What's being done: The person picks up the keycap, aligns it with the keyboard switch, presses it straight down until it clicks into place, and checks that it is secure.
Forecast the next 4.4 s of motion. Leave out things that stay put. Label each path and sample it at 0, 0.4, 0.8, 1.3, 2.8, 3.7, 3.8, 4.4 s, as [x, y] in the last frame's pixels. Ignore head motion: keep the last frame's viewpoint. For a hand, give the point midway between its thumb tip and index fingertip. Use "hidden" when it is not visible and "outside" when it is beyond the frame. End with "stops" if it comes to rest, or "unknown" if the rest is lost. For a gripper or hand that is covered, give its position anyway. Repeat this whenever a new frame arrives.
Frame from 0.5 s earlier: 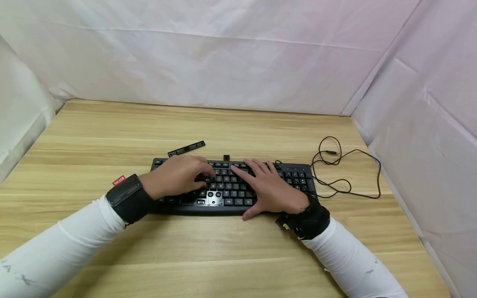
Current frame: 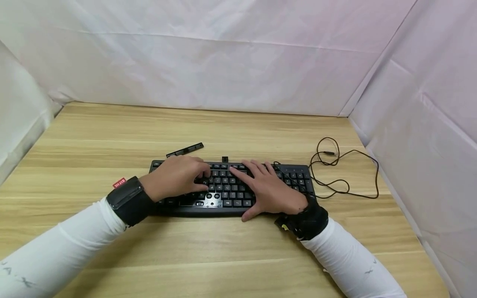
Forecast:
small black keycap: [206, 181] [206, 182] [208, 182] [205, 181] hidden hidden hidden [217, 196]
left hand: [207, 186] [208, 186] [209, 185] [206, 185] [216, 199] unknown

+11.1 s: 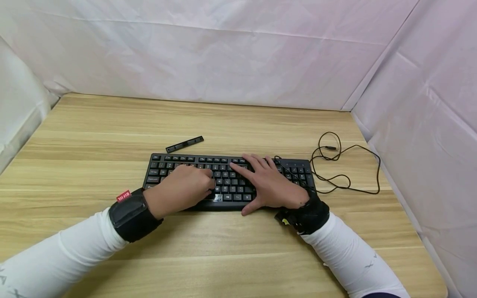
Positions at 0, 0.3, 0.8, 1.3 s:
left hand: [209, 194] [209, 192] [206, 192] [202, 157]

